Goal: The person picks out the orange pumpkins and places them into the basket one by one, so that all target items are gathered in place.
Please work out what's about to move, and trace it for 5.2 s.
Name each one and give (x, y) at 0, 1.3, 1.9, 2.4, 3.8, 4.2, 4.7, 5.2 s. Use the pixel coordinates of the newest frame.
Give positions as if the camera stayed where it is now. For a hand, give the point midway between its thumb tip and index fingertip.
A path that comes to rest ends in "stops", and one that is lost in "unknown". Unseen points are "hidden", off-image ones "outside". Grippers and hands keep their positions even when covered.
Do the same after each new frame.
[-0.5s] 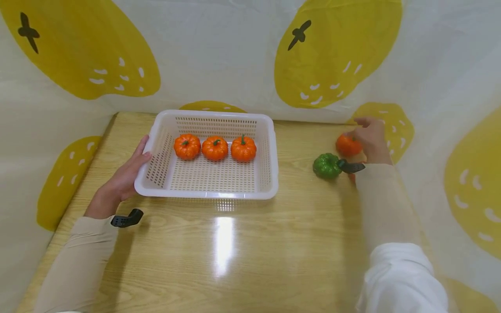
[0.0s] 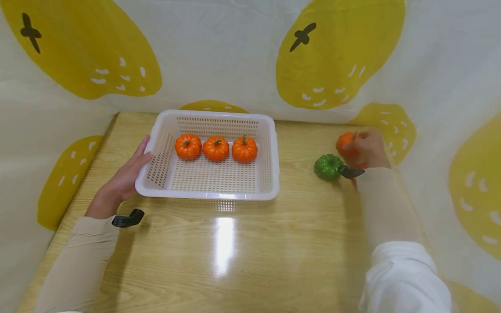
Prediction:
small orange pumpkin: (350, 145) (335, 131) (323, 127) (309, 124) (269, 125) (258, 129) (244, 133) (234, 137)
right hand: (359, 140) (344, 128) (330, 124) (317, 121) (276, 124) (265, 128) (253, 132) (242, 135)

